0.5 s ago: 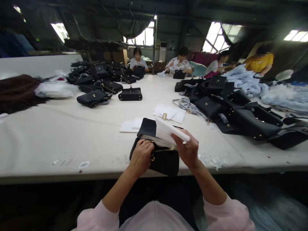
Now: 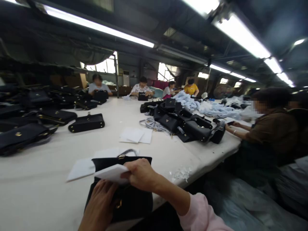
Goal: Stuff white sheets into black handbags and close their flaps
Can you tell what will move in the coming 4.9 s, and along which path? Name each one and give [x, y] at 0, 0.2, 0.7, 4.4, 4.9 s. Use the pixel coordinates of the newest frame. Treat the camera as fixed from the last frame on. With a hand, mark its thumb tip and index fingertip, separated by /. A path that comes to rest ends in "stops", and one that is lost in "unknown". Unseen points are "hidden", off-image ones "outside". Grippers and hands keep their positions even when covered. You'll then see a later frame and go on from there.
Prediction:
black handbag: [123, 191] [123, 185] [124, 189] [132, 187] [132, 187]
white foam sheet: [113, 173] [111, 167] [112, 184] hidden hidden
left hand: [114, 193]/[122, 181] [115, 190]/[119, 180] [110, 194]/[114, 187] unknown
right hand: [122, 176]/[122, 174] [118, 170]/[118, 168] [124, 190]/[121, 188] [155, 192]/[146, 182] [155, 182]/[152, 171]

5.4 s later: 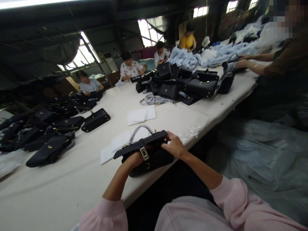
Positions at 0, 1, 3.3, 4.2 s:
black handbag: [145, 154] [143, 157] [187, 72] [187, 72]
right hand: [164, 144]/[160, 140] [169, 152]/[164, 148] [189, 109]/[189, 105] [202, 141]/[199, 135]

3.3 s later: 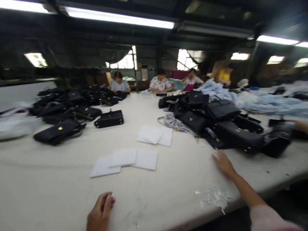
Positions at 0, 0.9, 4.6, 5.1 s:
black handbag: [87, 113] [87, 113] hidden [121, 149]
left hand: [110, 200]/[111, 198] [112, 206]/[111, 199] [32, 158]/[36, 161] [34, 158]/[38, 161]
right hand: [215, 155]/[215, 149] [232, 225]/[227, 208] unknown

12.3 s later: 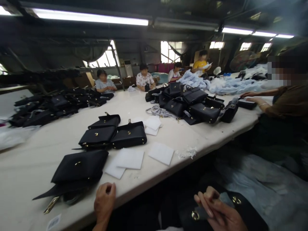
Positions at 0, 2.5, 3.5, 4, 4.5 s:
black handbag: [212, 209] [150, 153] [147, 156] [145, 156] [143, 155]
white foam sheet: [130, 158] [193, 128] hidden hidden hidden
left hand: [113, 186]/[113, 188] [130, 146]/[130, 147] [132, 152]/[131, 157] unknown
right hand: [213, 202]/[213, 206] [183, 142]/[184, 138] [153, 158]/[153, 158] unknown

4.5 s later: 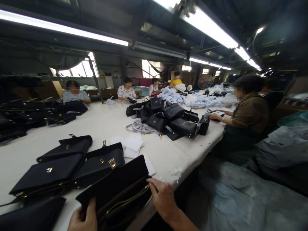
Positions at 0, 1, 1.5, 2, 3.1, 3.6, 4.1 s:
white foam sheet: [149, 166] [149, 166] [149, 166] [149, 166] [144, 159] [165, 150] outside
left hand: [97, 197]/[89, 205] [99, 185]/[95, 183] unknown
right hand: [152, 182]/[146, 179] [128, 214]/[132, 198] [133, 202]/[131, 199] unknown

